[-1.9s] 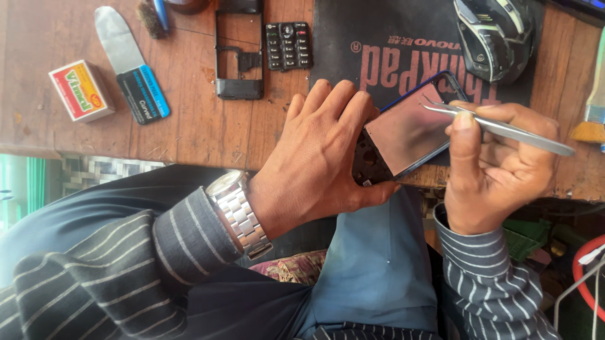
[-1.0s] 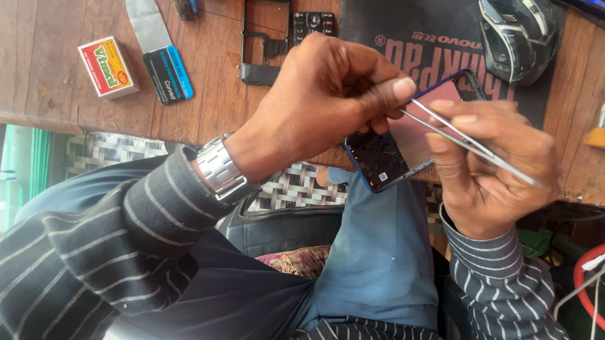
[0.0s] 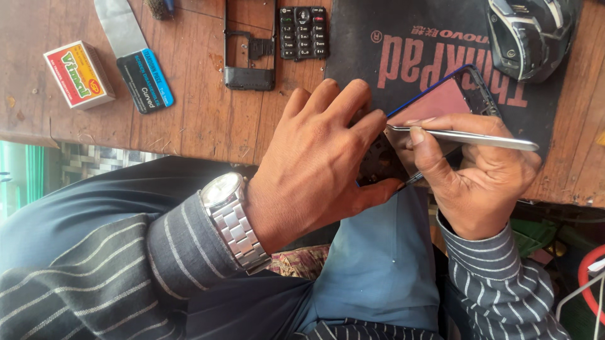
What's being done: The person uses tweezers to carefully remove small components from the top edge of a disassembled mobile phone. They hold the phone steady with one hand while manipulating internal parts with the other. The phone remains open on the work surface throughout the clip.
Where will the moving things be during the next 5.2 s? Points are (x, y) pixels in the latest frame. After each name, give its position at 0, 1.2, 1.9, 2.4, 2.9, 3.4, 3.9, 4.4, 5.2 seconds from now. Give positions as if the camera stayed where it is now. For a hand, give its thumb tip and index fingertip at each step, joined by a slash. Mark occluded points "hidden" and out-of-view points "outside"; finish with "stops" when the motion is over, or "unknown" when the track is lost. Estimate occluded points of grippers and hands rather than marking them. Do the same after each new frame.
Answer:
curved metal tweezers: (465, 138) (479, 133) (463, 140) (464, 138) (472, 133) (471, 132) (481, 124) (482, 127) (485, 129)
left hand: (388, 192)/(373, 134) (388, 189)/(372, 135) (387, 188)/(373, 134) (389, 188)/(375, 134) (387, 188)/(374, 135) (384, 125)/(376, 119) (384, 124)/(390, 118) stops
right hand: (419, 128)/(435, 120) (435, 117)/(452, 112) (423, 125)/(439, 119) (425, 122)/(442, 117) (431, 119)/(446, 116) (427, 119)/(442, 116) (440, 115)/(452, 110) (440, 111)/(454, 111) (443, 110)/(455, 112)

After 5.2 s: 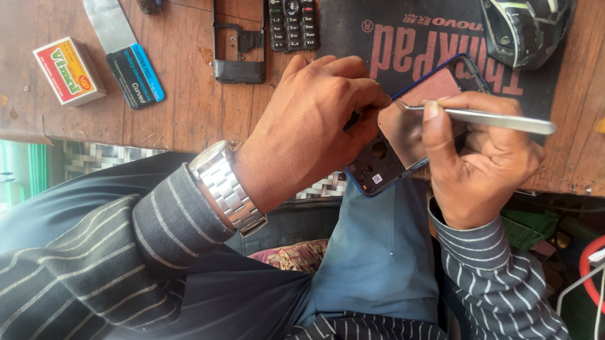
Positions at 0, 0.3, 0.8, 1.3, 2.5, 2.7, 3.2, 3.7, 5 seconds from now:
curved metal tweezers: (477, 117) (487, 114) (480, 114) (495, 117) (512, 94) (519, 92) stops
left hand: (375, 119)/(383, 107) (377, 121)/(385, 108) (376, 123)/(384, 109) (375, 119)/(382, 105) (396, 187)/(389, 94) stops
right hand: (435, 99)/(447, 101) (448, 98)/(460, 98) (439, 102)/(453, 103) (448, 102)/(466, 102) (474, 80)/(489, 76) (474, 76)/(489, 79) (475, 77)/(492, 75) (478, 76)/(491, 77) (474, 76)/(488, 79)

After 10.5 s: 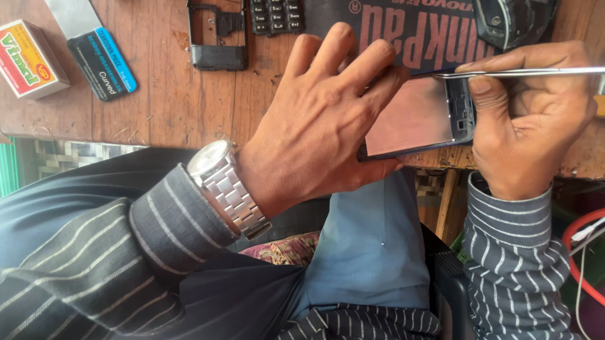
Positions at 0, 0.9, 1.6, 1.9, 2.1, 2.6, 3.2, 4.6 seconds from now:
curved metal tweezers: (520, 73) (514, 70) (510, 67) (516, 66) (509, 66) (501, 64) (505, 96) (449, 90)
opened blue smartphone with pink panel: (399, 115) (396, 117) (395, 117) (396, 118) (396, 118) (395, 119) (389, 121) (387, 118)
left hand: (390, 169)/(399, 65) (389, 159)/(400, 67) (388, 159)/(399, 64) (390, 158)/(404, 67) (387, 159)/(405, 72) (387, 159)/(404, 71) (410, 76)/(374, 79) (341, 157)/(336, 74)
right hand: (471, 73)/(502, 67) (469, 74)/(503, 66) (469, 70)/(503, 63) (473, 75)/(507, 70) (458, 76)/(489, 69) (440, 72)/(472, 69) (446, 87)/(485, 78) (399, 96)/(414, 84)

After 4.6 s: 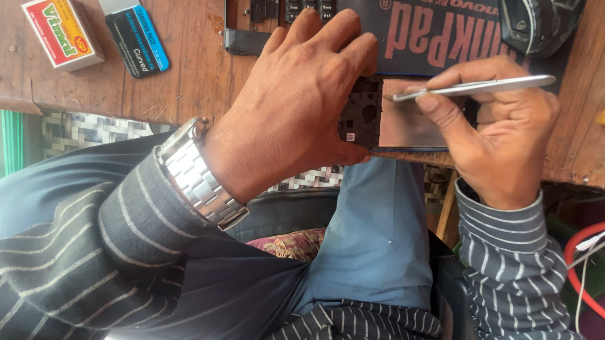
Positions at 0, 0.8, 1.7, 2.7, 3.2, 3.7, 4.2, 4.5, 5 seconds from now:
curved metal tweezers: (473, 89) (465, 122) (538, 74) (601, 76) (585, 76) (597, 69) (596, 76) (569, 83) (559, 73)
opened blue smartphone with pink panel: (408, 114) (407, 110) (413, 84) (431, 38) (404, 74) (405, 73) (412, 73) (423, 90) (424, 90)
left hand: (359, 150)/(362, 67) (363, 145)/(365, 63) (358, 124)/(371, 28) (342, 51)/(367, 53) (368, 45)/outside (361, 110)/(351, 12) (358, 116)/(366, 0) (362, 127)/outside (391, 167)/(400, 137)
right hand: (421, 93)/(438, 82) (423, 132)/(433, 121) (508, 74)/(524, 65) (601, 95)/(600, 88) (585, 97)/(577, 88) (600, 101)/(589, 95) (584, 103)/(577, 90) (556, 95)/(569, 83) (563, 89)/(558, 79)

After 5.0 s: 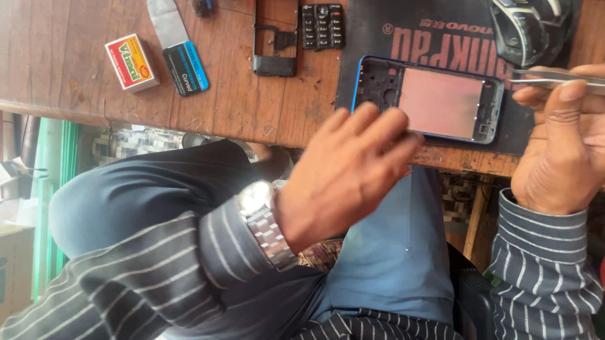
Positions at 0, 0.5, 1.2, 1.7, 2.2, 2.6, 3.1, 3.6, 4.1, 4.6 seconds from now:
curved metal tweezers: (562, 81) (577, 70) (601, 79) (590, 80) (549, 60) (466, 23) (447, 10) (442, 24) (438, 23) (437, 23)
opened blue smartphone with pink panel: (428, 100) (430, 101) (424, 97) (413, 116) (409, 118) (403, 129) (411, 126) (403, 121) stops
left hand: (402, 171)/(408, 143) (390, 131)/(387, 107) (362, 99)/(365, 87) (352, 90)/(364, 85) (352, 149)/(378, 78) (368, 170)/(378, 103) (379, 181)/(380, 99) (377, 154)/(374, 108) (386, 169)/(376, 113) (383, 171)/(375, 114)
right hand: (568, 96)/(562, 88) (575, 96)/(567, 99) (588, 87)/(581, 82) (555, 86)/(581, 73) (506, 59)/(529, 57) (421, 38)/(443, 27) (415, 29)/(425, 15) (407, 46)/(418, 32) (404, 44)/(415, 31) (403, 44)/(413, 32)

